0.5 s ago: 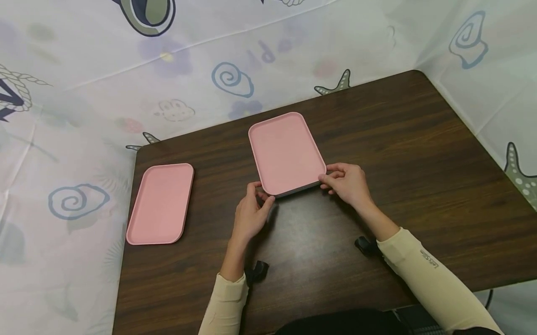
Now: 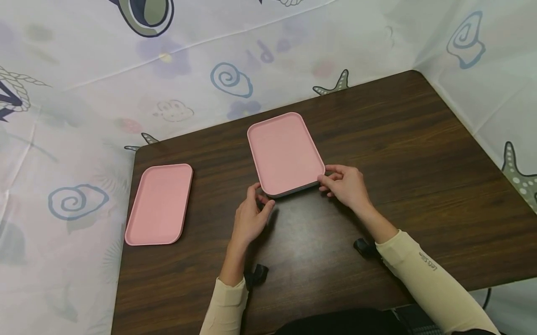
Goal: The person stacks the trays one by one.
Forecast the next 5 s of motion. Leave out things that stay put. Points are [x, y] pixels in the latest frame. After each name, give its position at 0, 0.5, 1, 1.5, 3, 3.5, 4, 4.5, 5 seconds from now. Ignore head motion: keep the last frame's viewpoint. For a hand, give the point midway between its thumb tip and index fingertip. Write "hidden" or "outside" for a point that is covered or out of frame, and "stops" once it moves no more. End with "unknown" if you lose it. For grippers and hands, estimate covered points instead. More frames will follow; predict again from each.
pink rectangular tray: [159, 204] [159, 204] [159, 204] [159, 204] [161, 204] [171, 210] [176, 217] [183, 224] [191, 219]
left hand: [261, 192] [259, 198] [229, 214] [170, 233] [126, 237] [141, 251] [151, 257] [158, 262] [163, 261]
right hand: [313, 172] [314, 173] [291, 185] [242, 220] [199, 219] [201, 219] [204, 218] [210, 224] [227, 226]

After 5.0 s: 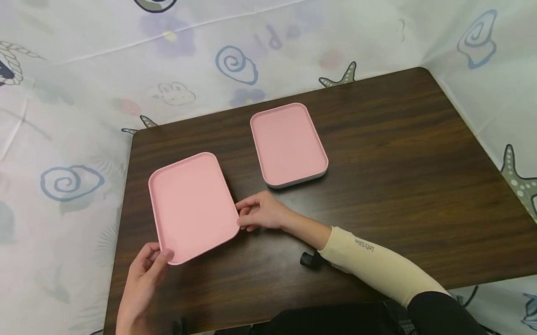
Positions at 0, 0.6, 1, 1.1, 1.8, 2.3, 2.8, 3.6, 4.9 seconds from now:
pink rectangular tray: [194, 207] [250, 198] [277, 196] [279, 196] [293, 186] [295, 176] [294, 166] [291, 151] [289, 142]
left hand: [164, 249] [218, 239] [242, 235] [244, 235] [259, 225] [262, 212] [261, 201] [260, 185] [259, 177]
right hand: [229, 216] [284, 214] [310, 216] [312, 216] [325, 207] [327, 195] [326, 182] [321, 164] [319, 155]

